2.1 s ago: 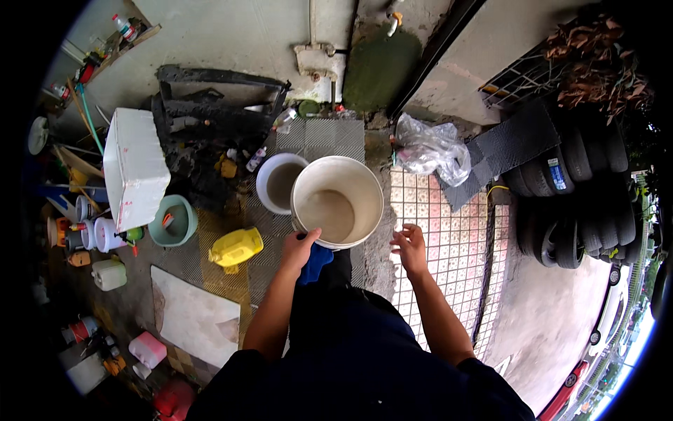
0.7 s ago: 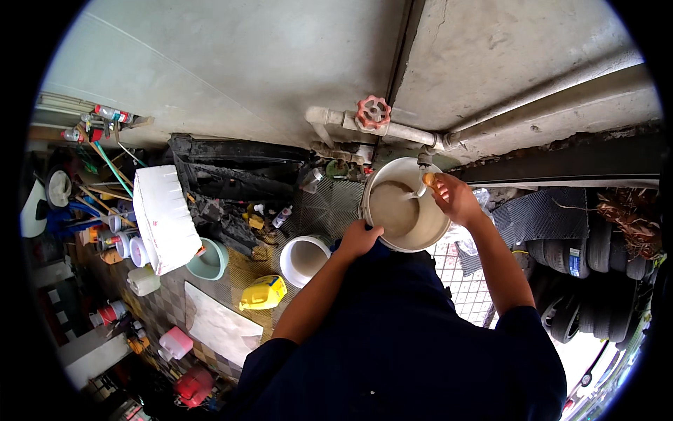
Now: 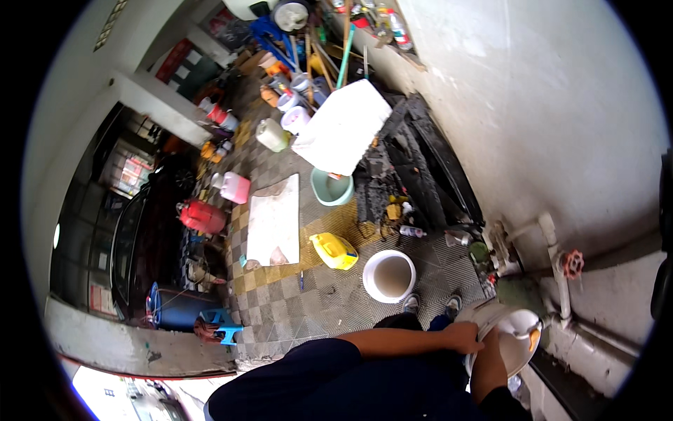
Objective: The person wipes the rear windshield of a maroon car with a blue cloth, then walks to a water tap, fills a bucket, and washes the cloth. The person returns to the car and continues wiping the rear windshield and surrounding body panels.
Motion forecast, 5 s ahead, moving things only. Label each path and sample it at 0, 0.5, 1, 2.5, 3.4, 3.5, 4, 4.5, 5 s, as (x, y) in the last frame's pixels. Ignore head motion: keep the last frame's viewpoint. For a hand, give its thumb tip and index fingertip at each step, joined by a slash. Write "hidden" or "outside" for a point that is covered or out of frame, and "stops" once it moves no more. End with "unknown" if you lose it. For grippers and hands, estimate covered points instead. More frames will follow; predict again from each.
white plastic bucket: (501, 337) (501, 333) (503, 345) (476, 308) (315, 247) (314, 245) (299, 215) (389, 232) (502, 318)
blue cloth: hidden hidden hidden (428, 315) (316, 276) (314, 275) (289, 249) (376, 258) (462, 324)
left hand: (480, 347)/(468, 338) (480, 345)/(470, 338) (480, 356)/(470, 348) (458, 312)/(446, 305) (343, 265)/(332, 262) (339, 264)/(329, 261) (316, 244)/(310, 238) (384, 241)/(373, 234) (481, 307)/(479, 292)
right hand: (482, 325)/(481, 329) (499, 322)/(496, 326) (497, 329)/(494, 333) (543, 336)/(539, 327) (553, 325)/(551, 325) (553, 325)/(551, 326) (552, 323)/(549, 327) (537, 338)/(543, 337) (532, 347)/(545, 335)

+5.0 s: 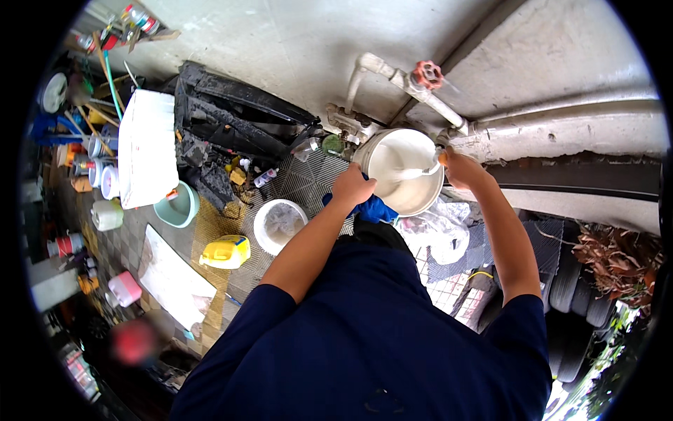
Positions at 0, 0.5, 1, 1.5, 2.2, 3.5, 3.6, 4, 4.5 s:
white plastic bucket: (400, 173) (396, 186) (398, 175) (404, 181) stops
blue cloth: (370, 207) (359, 213) (394, 165) (392, 177) hidden (379, 197) stops
left hand: (371, 181)/(357, 172) (365, 187)/(353, 176) (392, 166)/(370, 145) (377, 198)/(376, 206) (387, 200)/(368, 201) (388, 203)/(371, 207) stops
right hand: (450, 171)/(451, 154) (421, 208)/(416, 205) (420, 201)/(415, 199) (433, 201)/(446, 211) (383, 195)/(382, 177) (383, 193)/(380, 175) (384, 187)/(386, 176) (384, 188)/(384, 185) (385, 187)/(385, 184)

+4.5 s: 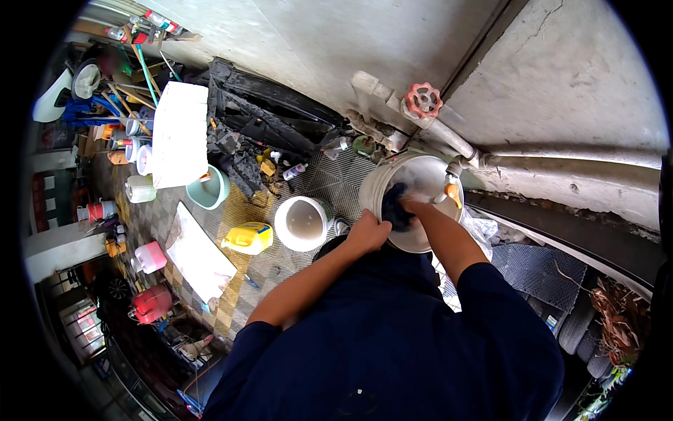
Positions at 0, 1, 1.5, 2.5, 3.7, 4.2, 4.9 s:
white plastic bucket: (412, 201) (410, 202) (406, 204) (411, 208) (284, 325) (292, 356) (301, 336)
blue cloth: (396, 206) (399, 206) (398, 214) (411, 203) (290, 323) (297, 355) (301, 333)
left hand: (386, 225)/(371, 226) (389, 223)/(372, 222) (386, 227)/(366, 225) (391, 228)/(375, 227) (303, 331)/(303, 329) (306, 364)/(312, 357) (313, 332)/(314, 330)
right hand: (401, 202)/(402, 198) (391, 204)/(398, 193) (392, 216)/(402, 199) (473, 184)/(450, 181) (289, 308)/(289, 298) (283, 342)/(282, 336) (288, 327)/(287, 324)

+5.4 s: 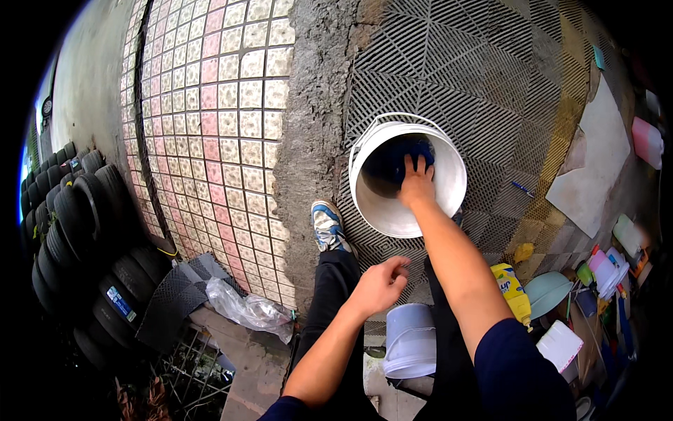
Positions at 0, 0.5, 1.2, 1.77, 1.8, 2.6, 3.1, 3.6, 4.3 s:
blue cloth: (401, 161) (400, 221) (378, 198) (388, 166) (392, 162) (370, 205) (384, 173) (385, 263) (396, 197)
left hand: (397, 280)/(404, 263) (366, 203)/(362, 190) (369, 186)/(381, 188) (392, 210)/(371, 191) (391, 210)/(371, 193) (370, 196)/(379, 200) (388, 209)/(369, 190) (380, 206)/(389, 189) (380, 200)/(384, 199)
right hand: (402, 188)/(408, 158) (423, 275)/(413, 260) (382, 171)/(385, 183) (406, 152)/(407, 143) (404, 158)/(406, 145) (370, 200)/(382, 193) (398, 158)/(407, 143) (393, 297)/(385, 274) (409, 160)/(412, 168)

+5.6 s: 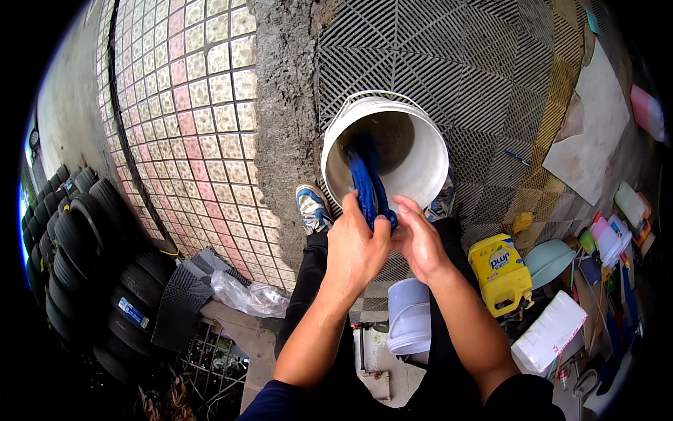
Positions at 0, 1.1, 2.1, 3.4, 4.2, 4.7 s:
blue cloth: (369, 187) (344, 212) (377, 163) (376, 161) (343, 171) (391, 154)
left hand: (380, 218)/(360, 199) (336, 188)/(354, 180) (374, 187)/(351, 185) (362, 190)/(346, 179) (330, 171)/(347, 168) (370, 166)/(356, 159)
right hand: (396, 208)/(394, 194) (348, 265)/(348, 227) (388, 181)/(388, 155) (378, 143)/(392, 133) (335, 165)/(353, 163) (389, 125)/(402, 117)

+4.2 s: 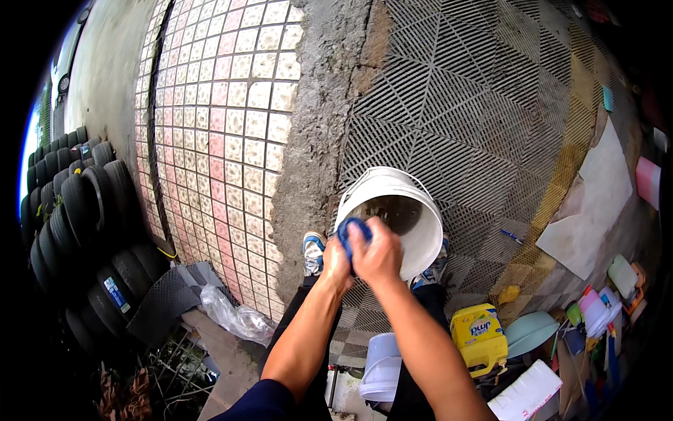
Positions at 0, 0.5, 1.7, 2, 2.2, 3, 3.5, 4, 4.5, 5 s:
blue cloth: (353, 234) (397, 218) (360, 258) (378, 225) (407, 211) (365, 295) (362, 267) (388, 245) (384, 244) (350, 275)
left hand: (342, 229)/(357, 231) (378, 235)/(366, 222) (371, 228)/(374, 238) (369, 243)/(372, 251) (376, 252)/(356, 229) (361, 247)/(362, 220) (362, 233)/(375, 250) (378, 253)/(382, 249) (369, 250)/(358, 248) (352, 244)/(364, 250)
right hand: (349, 229)/(363, 230) (401, 192)/(415, 186) (342, 273)/(356, 270) (396, 199)/(393, 197) (403, 182)/(414, 172) (389, 334)/(365, 297) (342, 282)/(364, 255) (382, 202)/(390, 202) (389, 249)/(395, 230) (327, 300)/(352, 278)

